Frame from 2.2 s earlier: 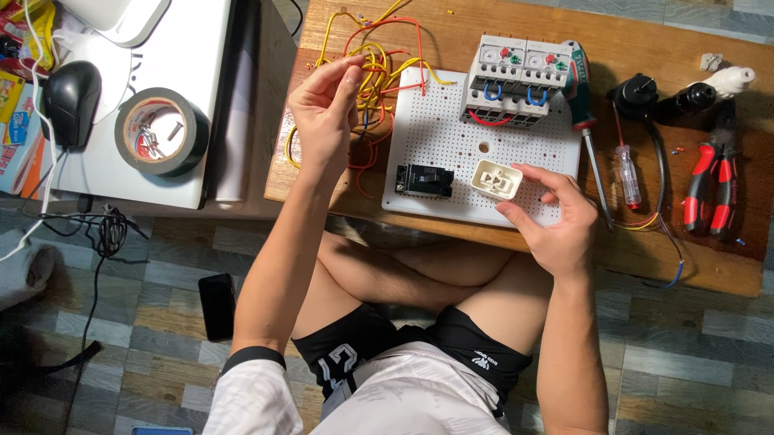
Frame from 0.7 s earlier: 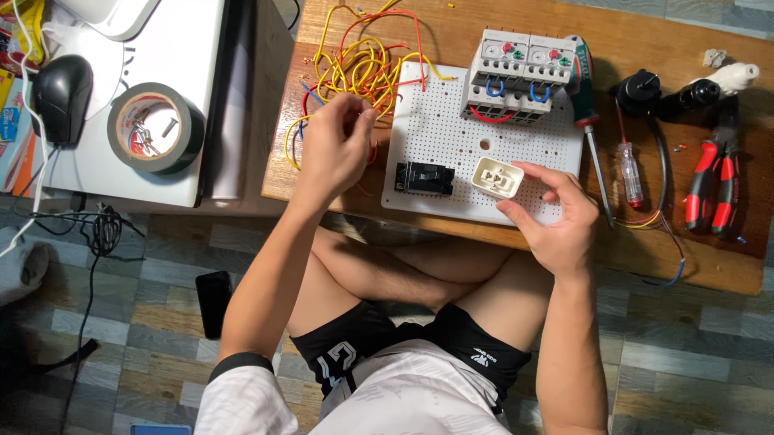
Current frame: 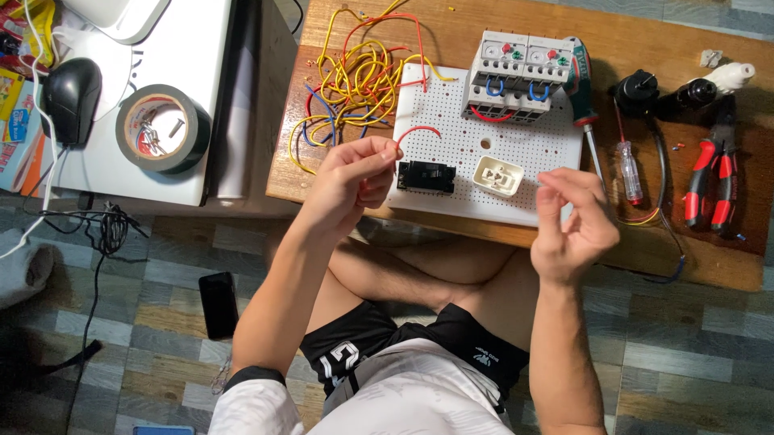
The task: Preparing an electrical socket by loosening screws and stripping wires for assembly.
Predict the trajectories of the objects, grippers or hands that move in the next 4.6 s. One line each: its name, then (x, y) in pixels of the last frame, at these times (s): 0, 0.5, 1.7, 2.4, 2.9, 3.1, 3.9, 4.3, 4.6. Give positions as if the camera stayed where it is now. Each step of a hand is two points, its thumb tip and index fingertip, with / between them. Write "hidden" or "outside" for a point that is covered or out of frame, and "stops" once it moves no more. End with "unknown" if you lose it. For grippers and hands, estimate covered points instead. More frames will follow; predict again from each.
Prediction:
short red wire: (417, 128) (447, 196) (436, 253) (525, 157) (540, 133) (531, 137) stops
short red wire: hidden (362, 162) (368, 161) (419, 147) (515, 150) (500, 154) stops
left hand: (392, 147)/(395, 156) (420, 215)/(422, 220) (364, 174)/(354, 167) (424, 154)/(431, 141) (500, 127)/(525, 111) (344, 74)/(374, 54) outside (395, 42)/(408, 43) (391, 73)/(401, 69)
right hand: (545, 187)/(541, 177) (456, 202)/(464, 199) (454, 240)/(456, 246) (554, 151)/(552, 157) (572, 131)/(570, 131) (562, 150)/(571, 138) (538, 176)/(543, 169) stops

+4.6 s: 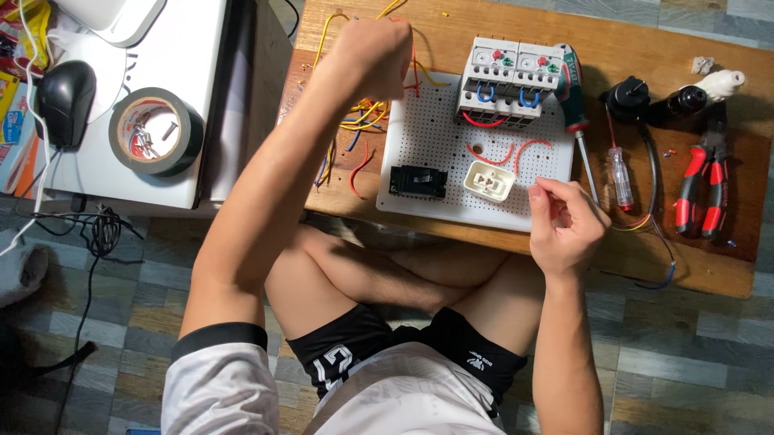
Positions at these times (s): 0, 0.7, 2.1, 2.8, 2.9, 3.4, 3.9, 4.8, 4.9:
longer red wire: hidden hidden (448, 218) (448, 271) (448, 271) (448, 281) (350, 147) (343, 171) (343, 171)
short red wire: (356, 172) (356, 172) (356, 172) (356, 172) (356, 172) (356, 172) (356, 172) (427, 230) (433, 238)
left hand: (384, 83)/(394, 79) (389, 62)/(384, 64) (447, 192)/(451, 198) (437, 291)/(442, 290) (438, 290)/(443, 290) (448, 296)/(446, 294) (354, 160)/(342, 151) (426, 242)/(425, 244) (428, 250)/(428, 252)
right hand: (532, 188)/(537, 181) (533, 190)/(538, 182) (545, 211)/(538, 197) (460, 267)/(460, 264) (460, 265)/(460, 265) (458, 274)/(454, 278) (474, 268)/(478, 253) (465, 245)/(462, 239) (455, 237)/(448, 236)

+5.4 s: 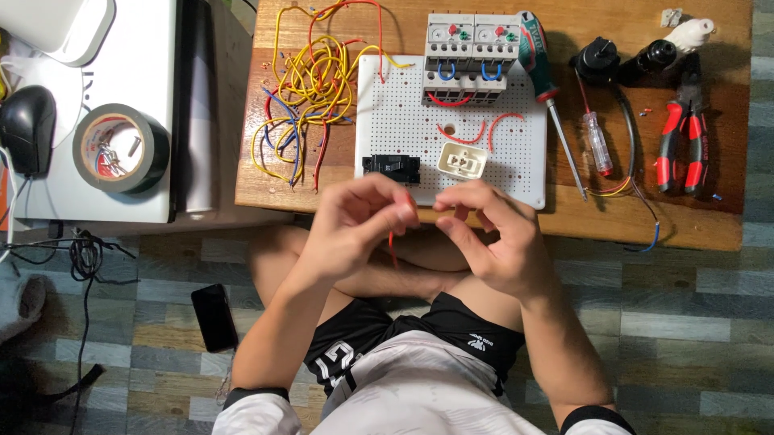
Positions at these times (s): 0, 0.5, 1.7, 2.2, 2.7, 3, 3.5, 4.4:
red and black pliers: (686, 127) (686, 127) (686, 127) (686, 127) (686, 127) (686, 127) (686, 127) (732, 104)
short red wire: (392, 242) (405, 230) (427, 264) (433, 246) (434, 268) (445, 271) (587, 276) (649, 279)
left hand: (411, 211)/(412, 207) (396, 202)/(390, 198) (426, 246)/(426, 249) (429, 248)/(432, 247) (432, 249)/(433, 255) (462, 261)/(461, 265) (602, 202)/(610, 178) (700, 149)/(691, 119)
right hand: (439, 215)/(435, 201) (421, 233)/(416, 224) (444, 227)/(442, 227) (448, 233)/(441, 238) (440, 242)/(426, 233) (470, 253)/(458, 251) (605, 252)/(599, 246) (680, 263)/(693, 246)

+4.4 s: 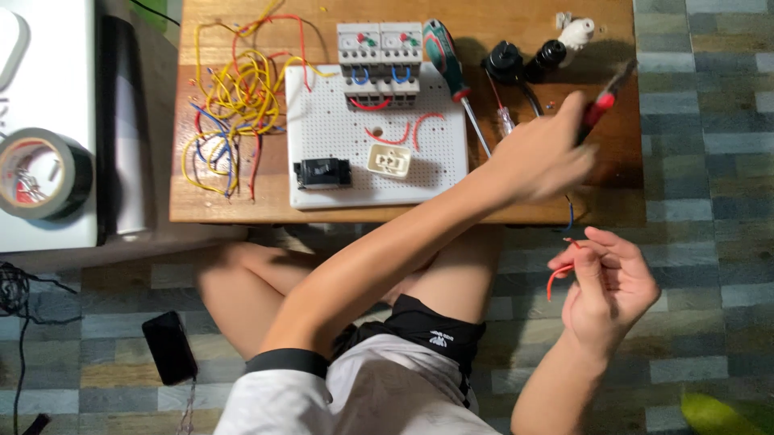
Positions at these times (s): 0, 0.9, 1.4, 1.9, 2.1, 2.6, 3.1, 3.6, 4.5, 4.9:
red and black pliers: (601, 106) (317, 261) (324, 262) (324, 261) (319, 261) (265, 202) (260, 200) (251, 195) (296, 246) (321, 265)
short red wire: (558, 272) (361, 278) (369, 279) (366, 279) (357, 276) (250, 163) (263, 156) (279, 148) (338, 252) (356, 270)
left hand: (586, 148)/(577, 121) (319, 279)/(294, 294) (317, 276)/(298, 294) (316, 275)/(299, 293) (310, 275)/(290, 294) (282, 225)/(288, 213) (274, 224)/(275, 209) (253, 219)/(258, 244) (305, 285)/(285, 301) (304, 283)/(285, 298)
right hand: (582, 254)/(593, 236) (360, 249)/(357, 231) (364, 253)/(357, 242) (357, 251)/(354, 247) (352, 255)/(349, 252) (259, 166)/(252, 159) (273, 160)/(267, 154) (287, 154)/(274, 143) (317, 227)/(312, 225) (348, 258)/(344, 256)

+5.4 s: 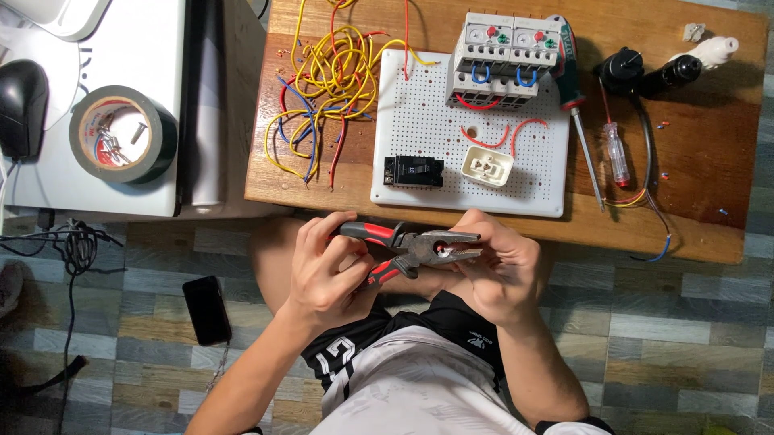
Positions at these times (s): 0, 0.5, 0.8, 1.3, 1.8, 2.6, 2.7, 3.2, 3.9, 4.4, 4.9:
red and black pliers: (409, 248) (409, 246) (410, 248) (405, 257) (410, 256) (415, 261) (415, 261) (413, 264) (414, 262) stops
short red wire: (447, 254) (446, 249) (453, 266) (452, 272) (453, 270) (445, 260) (445, 260) (445, 261) (444, 258) (449, 259) (447, 250)
left hand: (386, 259)/(369, 267) (386, 251)/(369, 267) (375, 249)/(359, 262) (367, 251)/(381, 225) (380, 255)/(367, 275) (411, 278)/(376, 290) (411, 279)/(376, 290) (390, 280)/(371, 290) (404, 279)/(374, 295) (392, 276)/(374, 291) (398, 275)/(378, 292)
right hand: (450, 250)/(445, 248) (448, 248)/(444, 248) (444, 244)/(440, 254) (439, 253)/(431, 262) (448, 257)/(439, 268) (444, 258)/(450, 266) (444, 259)/(450, 267) (447, 266)/(446, 266) (445, 262)/(448, 266) (452, 253)/(446, 265) (429, 255)/(446, 262)

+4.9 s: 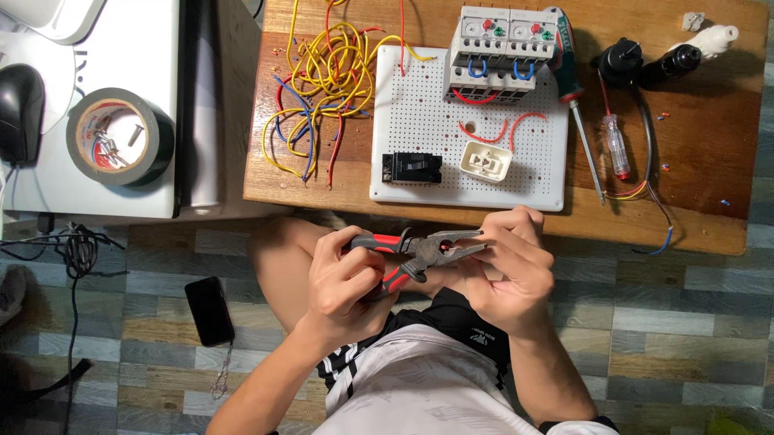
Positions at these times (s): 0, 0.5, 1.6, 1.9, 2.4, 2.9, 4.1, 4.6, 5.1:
red and black pliers: (416, 254) (412, 259) (414, 264) (416, 268) (415, 264) (416, 267) (420, 261) (418, 266) (418, 271)
short red wire: (447, 247) (444, 253) (446, 262) (448, 265) (447, 260) (446, 265) (450, 257) (450, 264) (454, 279)
left hand: (399, 272)/(379, 290) (384, 266)/(370, 291) (386, 270)/(371, 295) (385, 274)/(372, 295) (390, 276)/(373, 297) (389, 273)/(371, 295) (403, 276)/(381, 298) (390, 276)/(375, 297) (386, 277)/(375, 299)
right hand: (429, 252)/(447, 259) (445, 251)/(437, 251) (450, 254)/(450, 265) (450, 258)/(441, 265) (452, 253)/(451, 271) (452, 260)/(449, 278) (451, 252)/(454, 270) (456, 256)/(446, 272) (451, 264)/(445, 275)

